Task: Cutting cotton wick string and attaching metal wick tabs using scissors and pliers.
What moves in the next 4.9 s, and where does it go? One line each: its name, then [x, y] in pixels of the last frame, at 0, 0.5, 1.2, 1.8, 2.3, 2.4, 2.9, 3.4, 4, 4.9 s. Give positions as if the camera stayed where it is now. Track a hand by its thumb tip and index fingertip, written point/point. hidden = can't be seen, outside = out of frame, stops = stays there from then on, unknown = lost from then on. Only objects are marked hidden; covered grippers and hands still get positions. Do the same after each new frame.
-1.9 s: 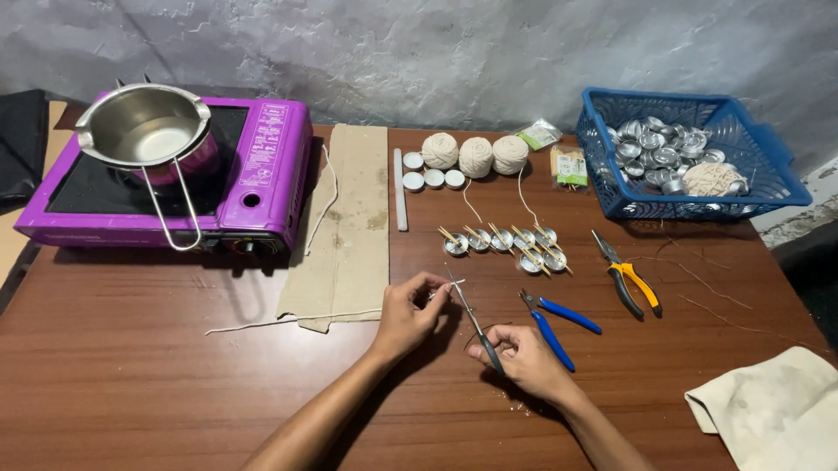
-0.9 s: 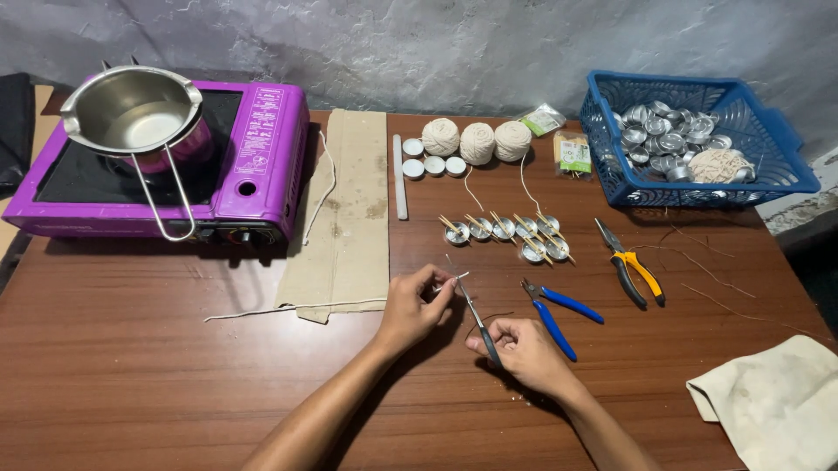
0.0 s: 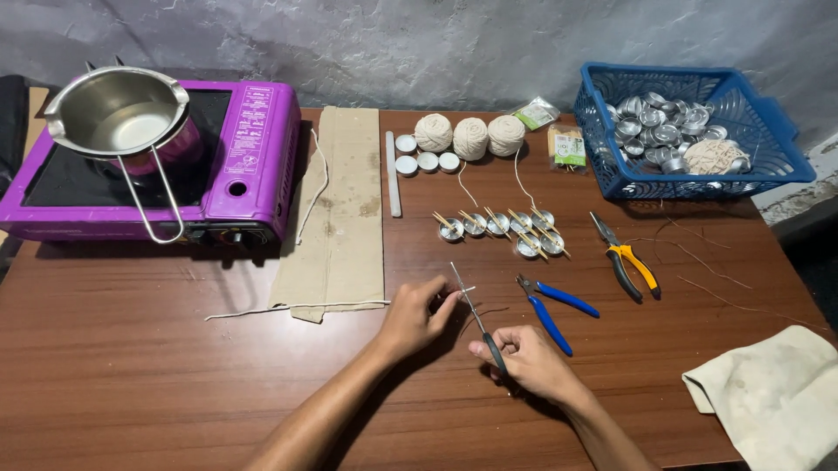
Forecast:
black-handled scissors: [486, 334] [486, 333] [583, 279] [620, 306] [615, 301] stops
long white wick string: [338, 305] [335, 305] [258, 306] stops
pair of wooden toothpicks: hidden hidden hidden hidden hidden hidden hidden hidden [578, 179] [466, 306]
left hand: [457, 294]/[449, 304] [458, 292]/[457, 297] [386, 259]/[390, 249] [379, 265]/[382, 251] [383, 264]/[385, 255] [384, 264]/[386, 256] [384, 261]/[388, 254] [385, 262]/[387, 255] [384, 264]/[384, 252] [459, 322]/[457, 307]
right hand: [469, 346]/[505, 360] [469, 345]/[502, 361] [580, 305]/[583, 296] [626, 323]/[647, 313] [643, 264]/[657, 259] [611, 224]/[608, 217] [574, 174]/[572, 170] [565, 168]/[572, 168] [577, 197]/[581, 202] [478, 311]/[476, 305]

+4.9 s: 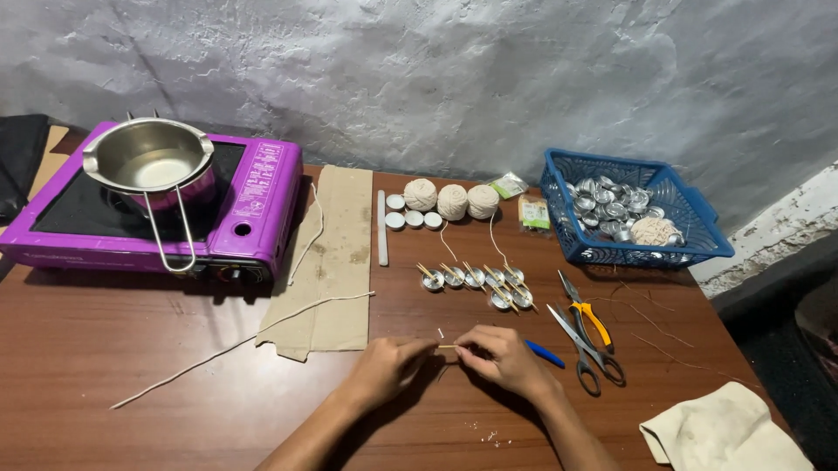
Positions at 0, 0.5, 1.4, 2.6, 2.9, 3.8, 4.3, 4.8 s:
pair of wooden toothpicks: [446, 347] [444, 345] [442, 347] [441, 346] [441, 349] [441, 347] [442, 348] [432, 329]
left hand: [441, 361]/[439, 347] [430, 352]/[427, 356] [433, 347]/[439, 350] [433, 350]/[436, 350] [434, 350]/[436, 352] [435, 351]/[438, 351] [434, 348]/[441, 346] [422, 337]/[425, 338]
right hand: [458, 352]/[456, 347] [454, 350]/[449, 344] [454, 351]/[444, 333] [450, 346]/[447, 340] [452, 349]/[449, 348] [453, 344]/[444, 344] [452, 345]/[444, 342] [460, 332]/[459, 324]

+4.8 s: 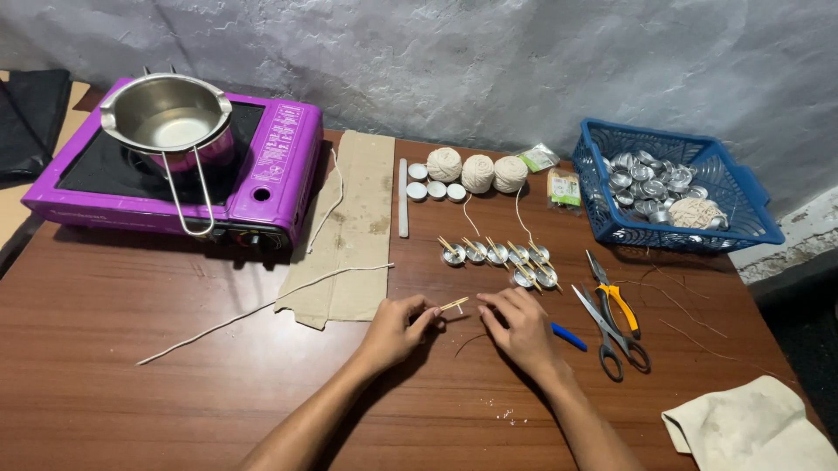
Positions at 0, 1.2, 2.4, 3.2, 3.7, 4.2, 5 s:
pair of wooden toothpicks: [450, 305] [458, 310] [459, 312] [456, 318] stops
left hand: [440, 312]/[443, 313] [443, 316]/[450, 318] [446, 319]/[451, 320] [444, 321]/[450, 324] [443, 324]/[450, 328] stops
right hand: [480, 309]/[479, 301] [478, 306]/[474, 307] [473, 316]/[480, 286] [467, 322]/[468, 311] [466, 327]/[462, 318] [461, 326]/[460, 313] [463, 319]/[456, 314]

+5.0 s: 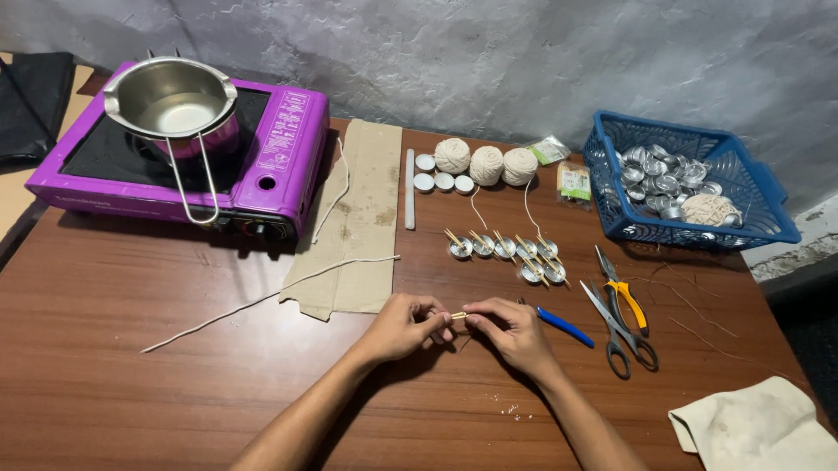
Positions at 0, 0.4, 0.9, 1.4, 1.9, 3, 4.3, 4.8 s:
right hand: [469, 314]/[461, 309] [474, 321]/[465, 315] [471, 325]/[467, 323] [473, 320]/[467, 319] [468, 322]/[462, 320] [467, 324]/[461, 322] [467, 323]/[461, 318] [478, 329]/[477, 325]

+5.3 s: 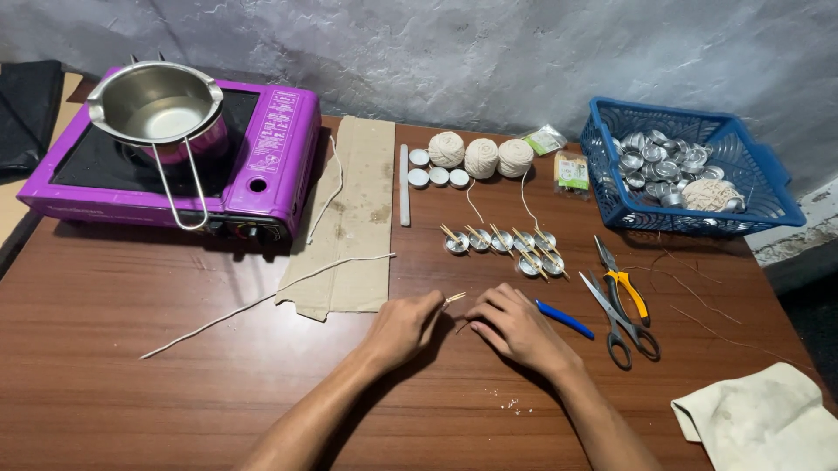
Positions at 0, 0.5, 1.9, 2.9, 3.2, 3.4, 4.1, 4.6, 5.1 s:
short white wick piece: [446, 301] [451, 302] [463, 312] hidden hidden hidden hidden hidden hidden
pair of wooden toothpicks: [450, 300] [455, 299] [468, 309] [460, 313] stops
short thin copper wire: [469, 322] [483, 301] [471, 316] hidden hidden hidden hidden hidden hidden
left hand: [442, 309]/[436, 320] [446, 312]/[442, 319] [456, 319]/[450, 328] stops
right hand: [473, 323]/[474, 320] [491, 303]/[484, 301] [467, 317]/[463, 303] [462, 320]/[456, 311] [469, 319]/[465, 311] [464, 322]/[460, 315] stops

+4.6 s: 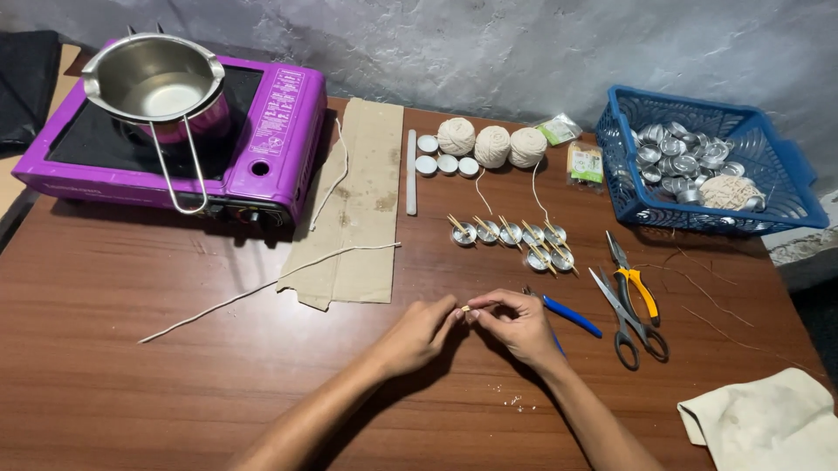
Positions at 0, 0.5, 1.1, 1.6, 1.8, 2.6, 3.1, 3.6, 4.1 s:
right hand: [468, 315]/[466, 305] [468, 316]/[465, 307] [510, 290]/[499, 289] [475, 306]/[462, 301] [472, 309]/[462, 294] [471, 306]/[464, 295] [466, 308]/[464, 289] [469, 314]/[465, 305] [473, 323]/[466, 317]

